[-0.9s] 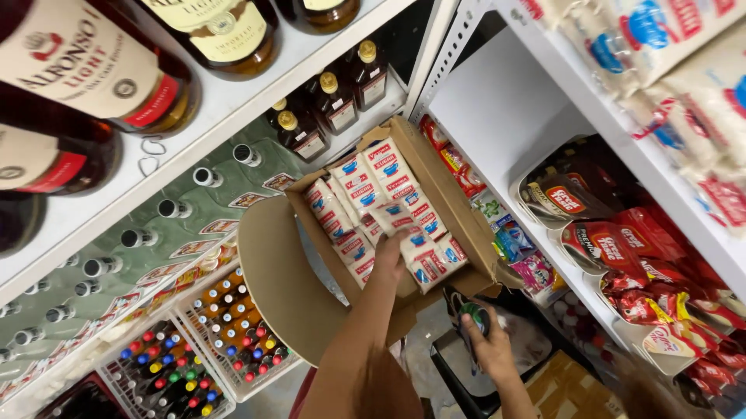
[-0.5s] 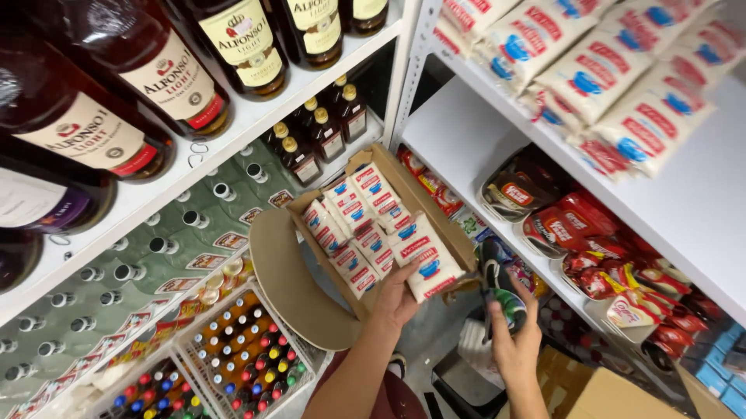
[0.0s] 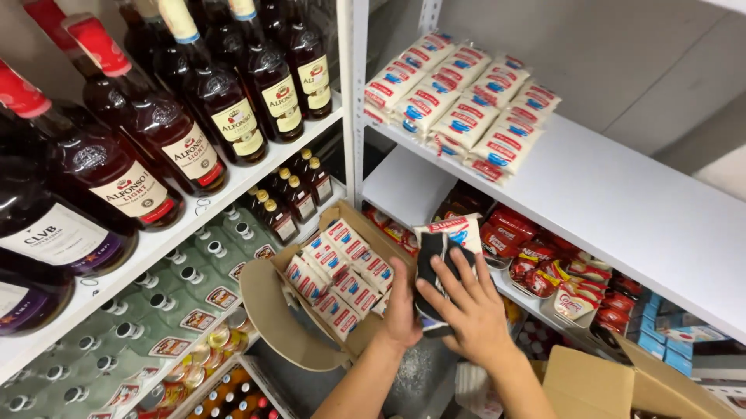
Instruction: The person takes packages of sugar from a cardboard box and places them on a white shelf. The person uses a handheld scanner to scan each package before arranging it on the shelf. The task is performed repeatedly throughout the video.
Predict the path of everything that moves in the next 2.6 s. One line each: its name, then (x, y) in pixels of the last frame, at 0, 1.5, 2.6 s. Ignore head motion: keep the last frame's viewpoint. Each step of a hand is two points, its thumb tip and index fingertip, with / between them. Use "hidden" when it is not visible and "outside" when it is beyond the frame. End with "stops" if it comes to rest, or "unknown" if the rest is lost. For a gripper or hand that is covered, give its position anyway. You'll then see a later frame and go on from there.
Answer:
white sugar packet with red and blue label: (452, 262) (512, 295) (447, 296)
dark cloth with green patch: (436, 275) hidden (470, 246)
left hand: (392, 262)/(438, 248) (516, 272)/(509, 241) (415, 258)/(455, 252)
right hand: (441, 319)/(425, 278) (541, 300)/(505, 267) (478, 295)/(463, 248)

